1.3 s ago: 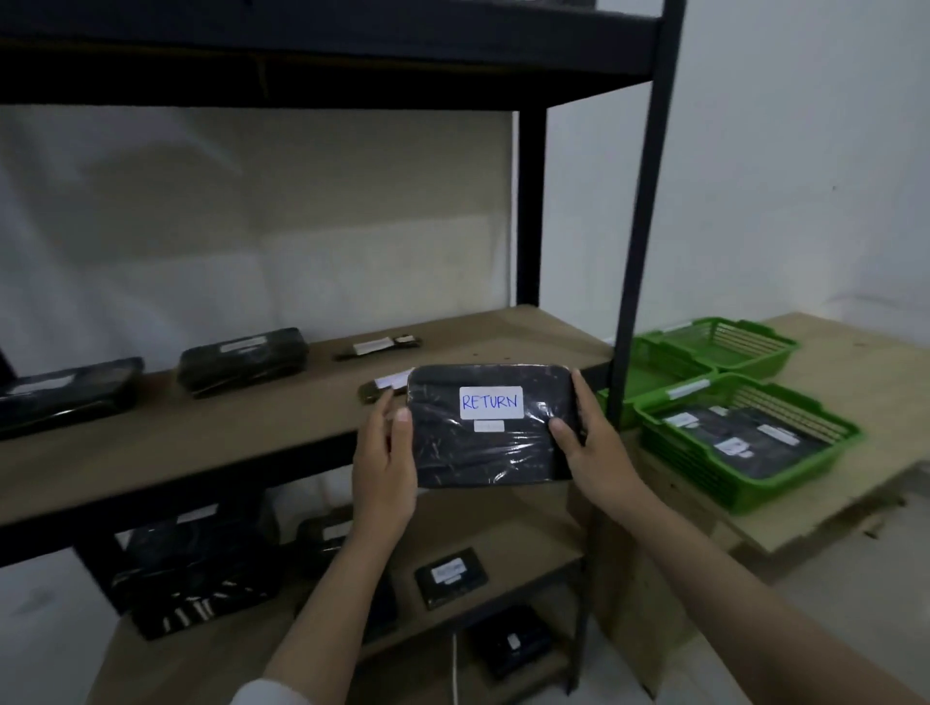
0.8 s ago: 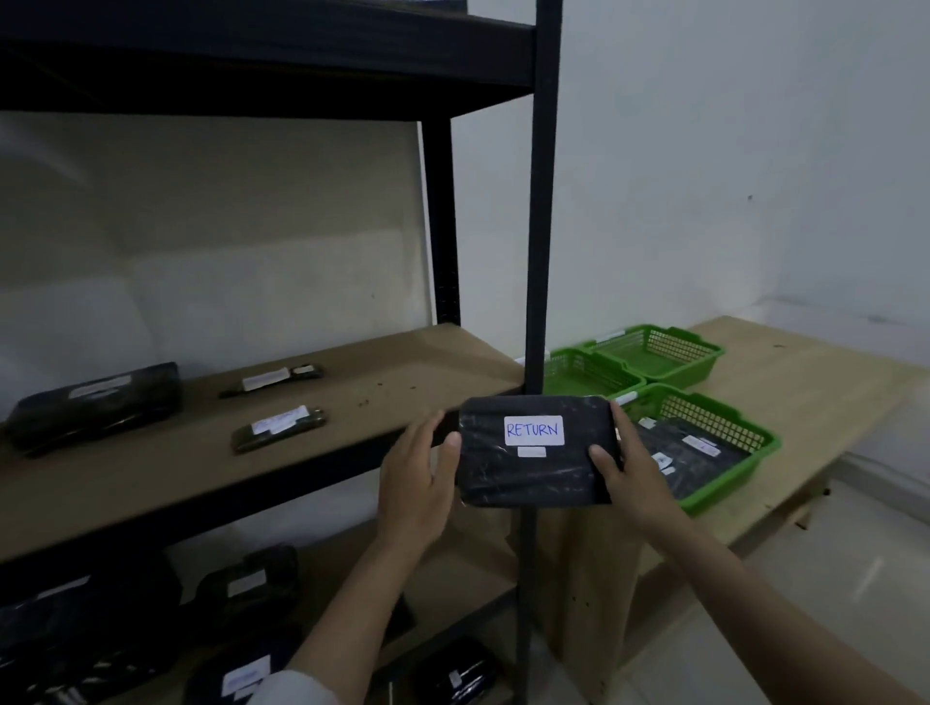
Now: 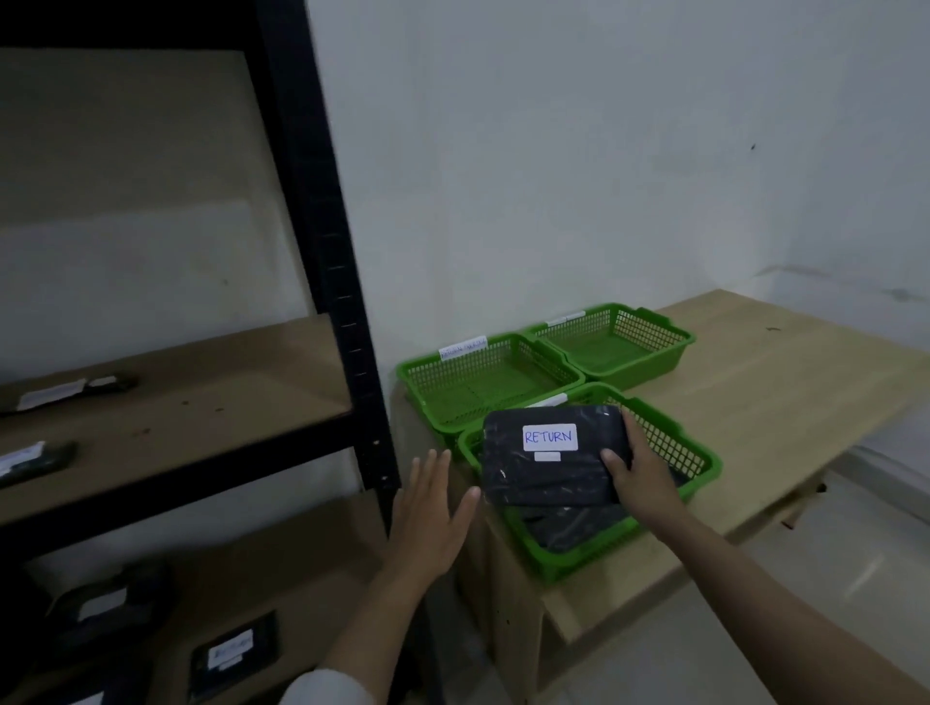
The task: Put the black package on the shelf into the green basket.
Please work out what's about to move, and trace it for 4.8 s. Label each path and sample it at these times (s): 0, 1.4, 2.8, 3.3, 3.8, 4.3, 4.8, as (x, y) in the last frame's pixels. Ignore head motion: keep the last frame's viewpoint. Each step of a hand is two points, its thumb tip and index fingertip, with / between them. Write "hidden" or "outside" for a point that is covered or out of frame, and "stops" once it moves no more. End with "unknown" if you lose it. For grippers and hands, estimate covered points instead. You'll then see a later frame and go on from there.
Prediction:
black wrapped package with RETURN label: (554, 455) (480, 404) (470, 410) stops
left hand: (473, 484)/(442, 443) (476, 420)/(434, 414) (459, 421)/(436, 390) (384, 476)/(357, 430) (61, 495)/(27, 425) outside outside
right hand: (604, 449)/(622, 406) (502, 395)/(501, 392) (469, 395)/(471, 361) (428, 439)/(433, 396) (204, 434)/(237, 370) outside outside

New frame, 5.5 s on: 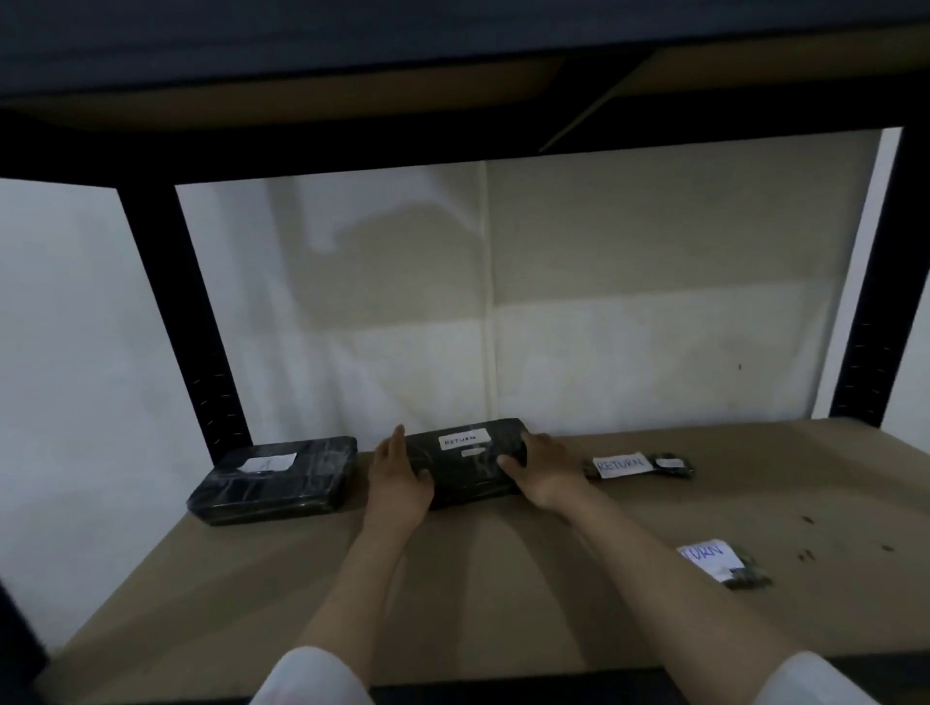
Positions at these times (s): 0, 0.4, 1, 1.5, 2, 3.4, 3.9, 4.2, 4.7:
black wrapped box with RETURN label: (465, 461) (472, 455) (561, 474) outside outside outside outside outside outside
left hand: (422, 468)/(396, 423) (429, 486)/(419, 447) (505, 499)/(470, 436) outside/(928, 627) outside outside outside outside outside
right hand: (497, 453)/(524, 429) (506, 481)/(531, 431) (626, 483)/(640, 426) outside outside outside outside outside outside

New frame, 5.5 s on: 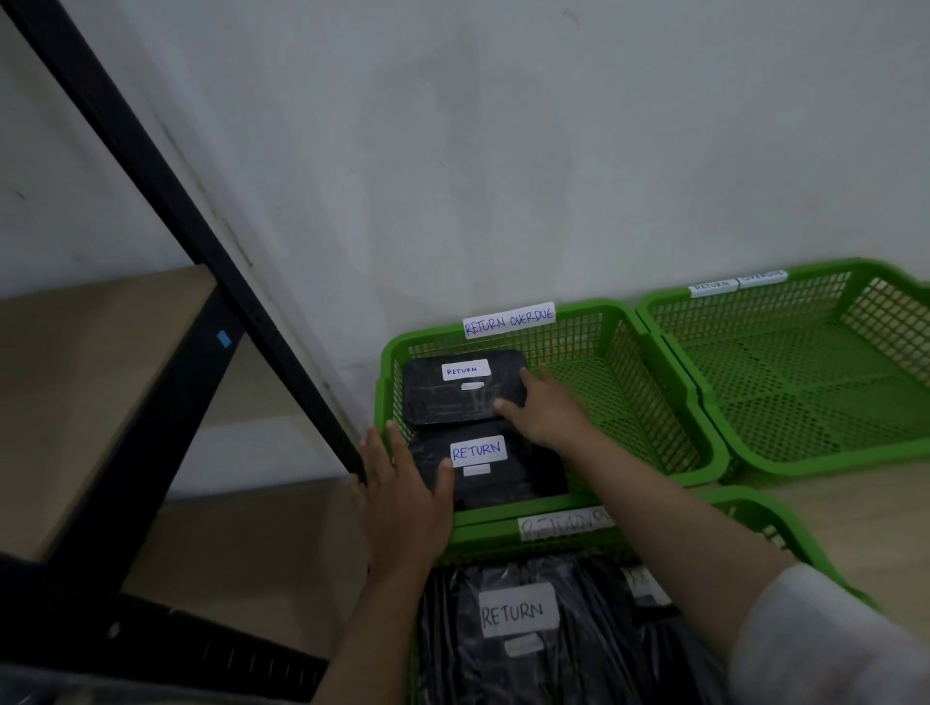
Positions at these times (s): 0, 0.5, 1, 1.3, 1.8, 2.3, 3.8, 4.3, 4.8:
flat black package with RETURN label: hidden (8, 672) (8, 672) (8, 672) (8, 672) (8, 672) outside outside outside
left hand: (442, 450)/(381, 414) (479, 521)/(427, 457) outside/(262, 669) outside outside outside outside outside outside
right hand: (491, 398)/(522, 365) (542, 513)/(565, 458) (419, 704)/(474, 586) outside outside outside outside outside outside

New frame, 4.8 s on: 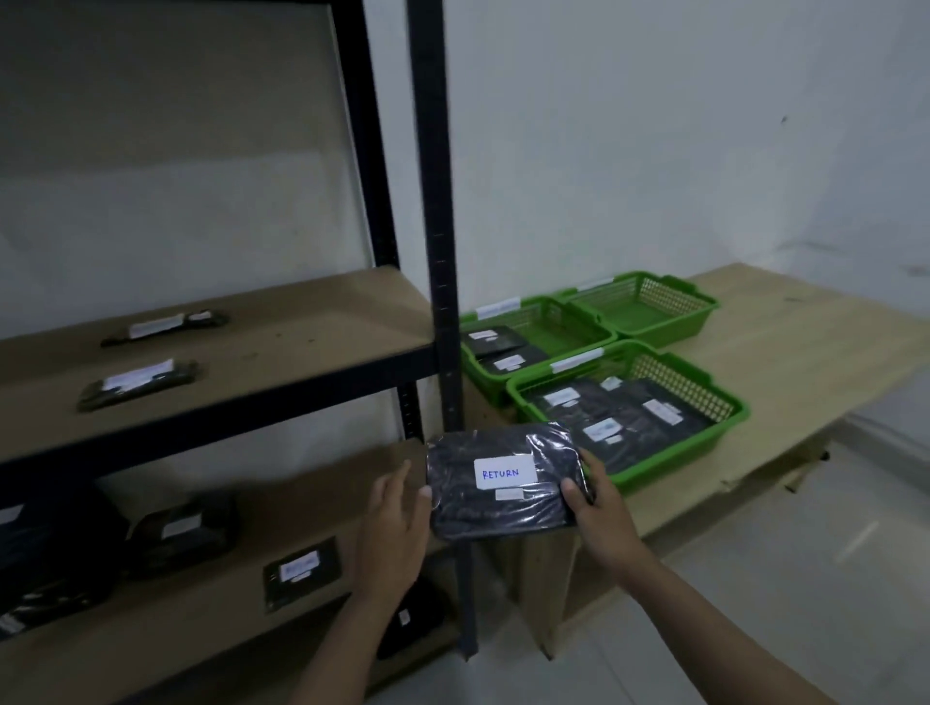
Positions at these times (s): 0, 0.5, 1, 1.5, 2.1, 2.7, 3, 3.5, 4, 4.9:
flat black package with RETURN label: (504, 481) (621, 374) (643, 320) (615, 293) (581, 305) (564, 334) (559, 348) stops
left hand: (425, 483)/(408, 454) (548, 379)/(518, 358) (560, 349)/(527, 326) (545, 342)/(508, 329) (526, 347)/(492, 344) (522, 352)/(488, 351) (521, 352)/(488, 352) (521, 352)/(488, 352) (544, 328)/(488, 352) (555, 350)/(521, 336)
right hand: (563, 482)/(569, 446) (678, 376)/(682, 353) (689, 313)/(691, 296) (643, 281)/(639, 267) (596, 287)/(588, 279) (552, 308)/(538, 306) (545, 331)/(534, 322) (531, 342)/(517, 332) (509, 359)/(491, 349) (570, 348)/(560, 336)

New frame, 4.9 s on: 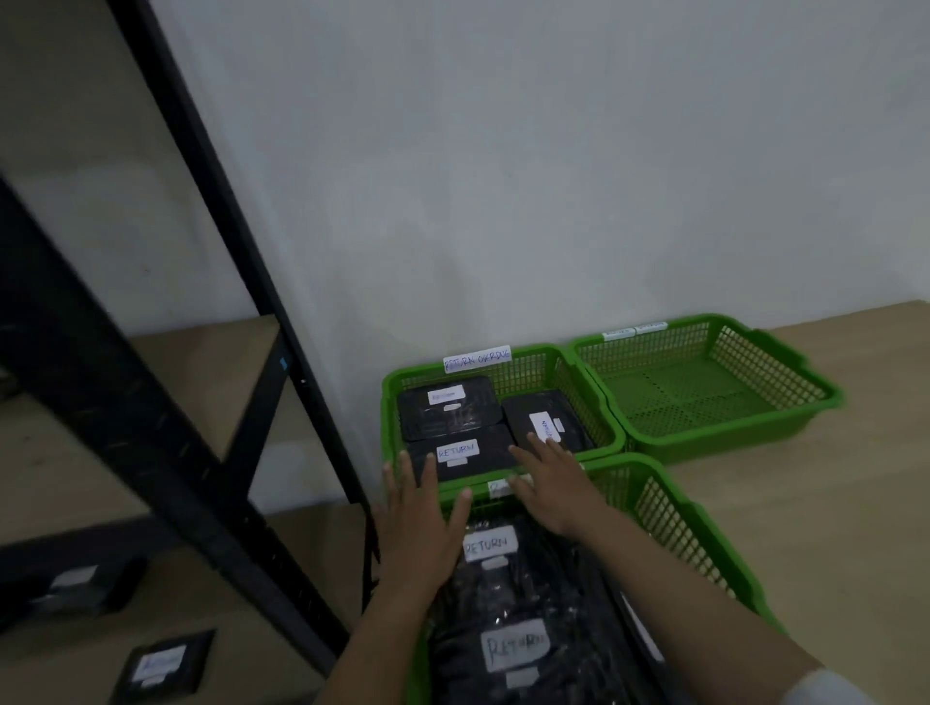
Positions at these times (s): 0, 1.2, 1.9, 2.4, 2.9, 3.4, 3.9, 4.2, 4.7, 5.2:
small narrow black package with RETURN label: hidden outside outside outside outside outside outside (134, 684) (479, 504) (578, 436)
left hand: (467, 485)/(428, 446) outside outside outside outside outside outside outside/(27, 589) (352, 528)/(337, 438) (465, 459)/(434, 407)
right hand: (510, 474)/(511, 440) outside outside outside outside outside outside/(15, 595) outside/(232, 611) (508, 552)/(537, 470) (604, 458)/(614, 412)

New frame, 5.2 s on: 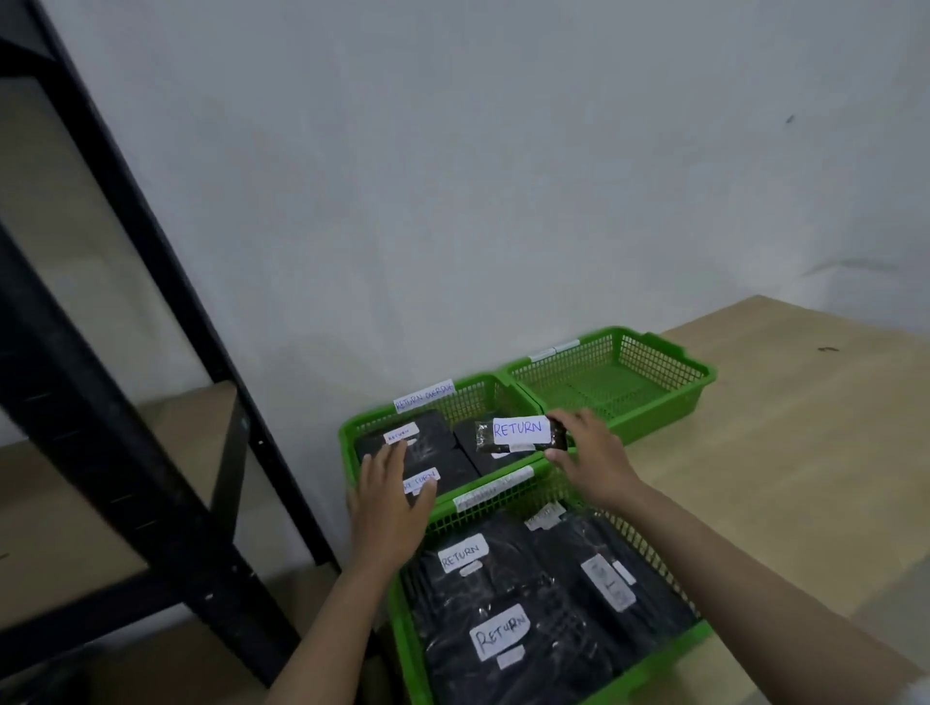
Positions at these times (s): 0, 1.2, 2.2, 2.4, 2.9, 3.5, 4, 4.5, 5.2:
small narrow black package with RETURN label: (520, 433) (469, 401) (463, 419) (463, 419) (463, 419) (463, 419) (463, 419) (463, 419) hidden
left hand: (430, 471)/(396, 433) (389, 455)/(351, 443) (392, 460)/(353, 449) (410, 478)/(369, 469) (435, 524)/(391, 494) outside/(224, 676) outside unknown
right hand: (543, 446)/(544, 409) (486, 401)/(482, 388) (482, 437)/(483, 426) (485, 438)/(488, 438) (509, 471)/(505, 447) (412, 679)/(425, 585) outside/(152, 594) outside unknown

